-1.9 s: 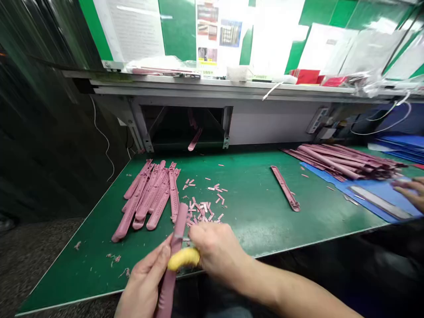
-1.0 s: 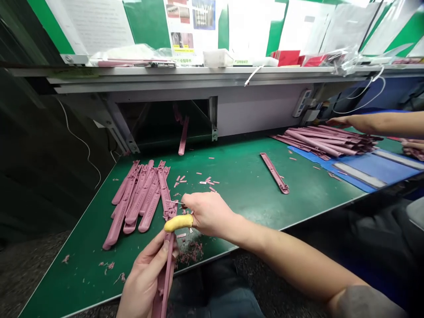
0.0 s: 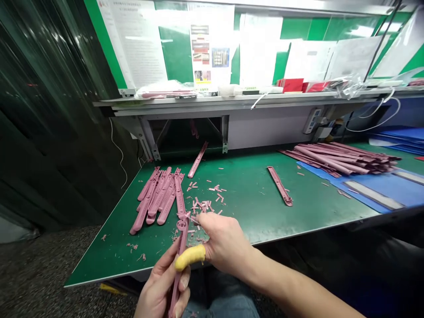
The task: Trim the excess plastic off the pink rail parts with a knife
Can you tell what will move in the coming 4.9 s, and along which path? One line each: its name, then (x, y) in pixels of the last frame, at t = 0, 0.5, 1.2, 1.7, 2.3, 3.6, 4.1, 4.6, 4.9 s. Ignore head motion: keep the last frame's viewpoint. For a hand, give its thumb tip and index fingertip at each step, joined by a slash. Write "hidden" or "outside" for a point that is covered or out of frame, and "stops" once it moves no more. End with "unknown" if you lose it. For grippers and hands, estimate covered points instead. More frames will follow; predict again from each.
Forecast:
trimming knife: (194, 221) (220, 293) outside (160, 249) (130, 176) (219, 178) (239, 192) (198, 156) (201, 188)
pink plastic rail: (180, 261) (131, 307) hidden (109, 222) (93, 165) hidden (234, 190) (264, 186) (264, 186)
pink plastic rail: (198, 159) (198, 159) (198, 159) (198, 159) (198, 159) (198, 159) (198, 159) (194, 169) (185, 207)
right hand: (183, 251)/(199, 236) (214, 307)/(201, 282) outside (122, 268)/(131, 268) (110, 180)/(133, 182) (219, 175)/(225, 187) (232, 198)/(234, 191) (187, 162)/(189, 163) (185, 198)/(194, 198)

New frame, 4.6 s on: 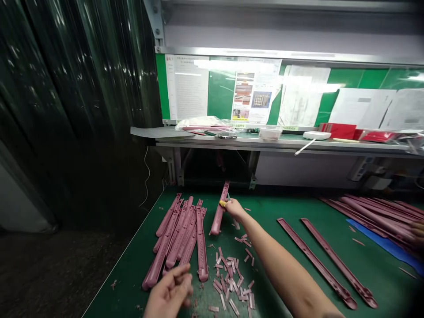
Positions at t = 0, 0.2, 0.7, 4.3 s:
trimming knife: (228, 198) (238, 257) (264, 274) (287, 259)
pink plastic rail: (220, 208) (213, 272) (221, 304) (238, 305)
left hand: (189, 260)/(190, 254) (219, 242)/(220, 242) (234, 296)/(243, 303) (244, 295)/(241, 288)
right hand: (216, 203)/(217, 204) (219, 270)/(228, 268) (254, 282)/(246, 273) (276, 275)/(271, 263)

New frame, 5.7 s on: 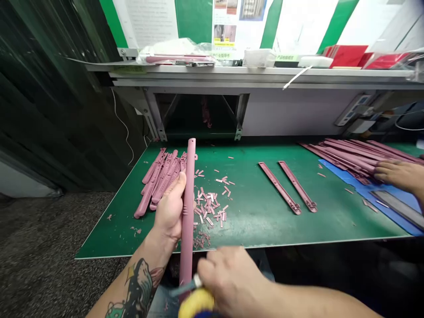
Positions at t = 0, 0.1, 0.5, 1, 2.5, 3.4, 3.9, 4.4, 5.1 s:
trimming knife: (191, 284) (193, 270) (203, 217) (222, 178) (218, 190) (213, 186) (210, 183) (209, 189) (192, 247)
pink plastic rail: hidden (182, 216) (187, 224) (200, 223) (196, 234) (183, 224) (193, 223) (194, 224) (124, 191)
right hand: (194, 296)/(208, 284) (193, 317)/(209, 308) (205, 222)/(203, 209) (226, 182)/(225, 174) (209, 194)/(224, 194) (214, 194)/(204, 177) (204, 188)/(214, 204) (206, 194)/(209, 201) (189, 253)/(190, 254)

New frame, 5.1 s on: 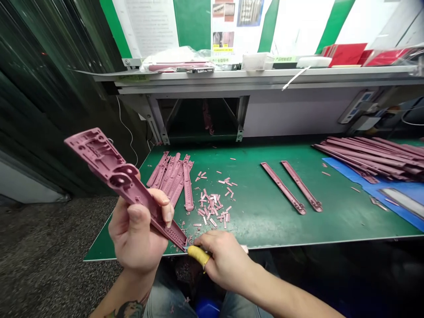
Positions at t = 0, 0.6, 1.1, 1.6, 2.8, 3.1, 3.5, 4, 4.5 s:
trimming knife: (197, 246) (203, 225) (228, 214) (211, 218) (212, 217) (209, 216) (216, 209) (190, 245) (195, 264)
pink plastic rail: (132, 190) (102, 190) (160, 204) (151, 186) (180, 234) (180, 236) (181, 231) (159, 212) (167, 211)
left hand: (138, 203)/(147, 178) (118, 204)/(123, 172) (186, 229)/(198, 212) (172, 219)/(203, 210) (182, 243)/(198, 213) (186, 241)/(194, 211) (190, 242)/(190, 207) (174, 189)/(176, 192) (173, 189)/(179, 189)
right hand: (194, 252)/(195, 254) (206, 234)/(202, 237) (211, 234)/(215, 232) (202, 233)/(218, 223) (207, 218)/(217, 219) (208, 213)/(218, 221) (205, 208)/(217, 222) (175, 291)/(195, 252) (181, 284)/(196, 260)

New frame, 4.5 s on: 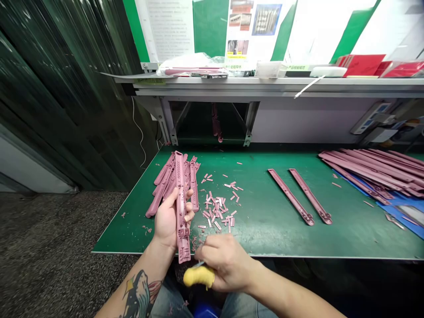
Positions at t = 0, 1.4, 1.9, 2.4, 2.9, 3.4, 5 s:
trimming knife: (199, 264) (205, 240) (271, 206) (221, 130) (250, 171) (209, 169) (221, 154)
pink plastic rail: (182, 208) (198, 205) (255, 194) (277, 195) stops
pink plastic rail: (218, 128) (218, 128) (218, 128) (216, 125) (227, 178) (187, 184) (195, 183)
left hand: (181, 189)/(187, 189) (209, 194)/(202, 181) (235, 196)/(234, 188) (188, 177)/(189, 170) (208, 184)/(207, 165) (192, 190)/(198, 190) (186, 171)/(187, 173)
right hand: (186, 283)/(200, 261) (210, 246)/(205, 232) (260, 208)/(261, 204) (217, 128)/(219, 127) (236, 173)/(231, 181) (197, 167)/(196, 177) (211, 146)/(210, 150)

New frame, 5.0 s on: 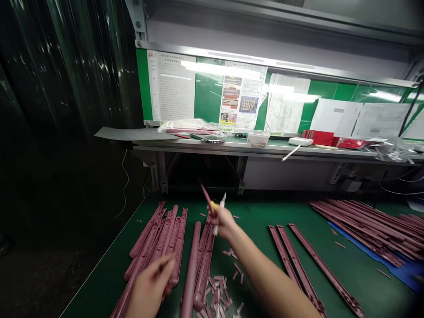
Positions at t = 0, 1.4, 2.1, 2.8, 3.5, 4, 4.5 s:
trimming knife: (219, 215) (209, 229) (243, 264) (247, 262) (245, 264) (244, 263) (238, 261)
pink plastic rail: (191, 268) (196, 277) (206, 272) stops
pink plastic rail: (208, 200) (207, 291) stops
pink plastic rail: (178, 247) (181, 241) (187, 269) stops
pink plastic rail: (166, 243) (166, 243) (171, 240) (180, 261) stops
pink plastic rail: hidden hidden hidden (170, 236) (177, 241) stops
pink plastic rail: (142, 265) (142, 265) (142, 265) (135, 282) (136, 276) (147, 283) (163, 294)
pink plastic rail: hidden hidden (144, 249) (144, 249) (144, 249) (151, 240) (170, 242)
left hand: (180, 249)/(180, 247) (187, 258)/(182, 247) (173, 249)/(168, 241) (171, 247)/(166, 237) (175, 253)/(171, 245) (156, 253)/(152, 246) (174, 253)/(170, 246)
right hand: (208, 205)/(207, 208) (202, 240)/(203, 238) (231, 278)/(227, 273) (239, 278)/(231, 272) (238, 281)/(230, 276) (237, 280)/(230, 274) (229, 274)/(224, 261)

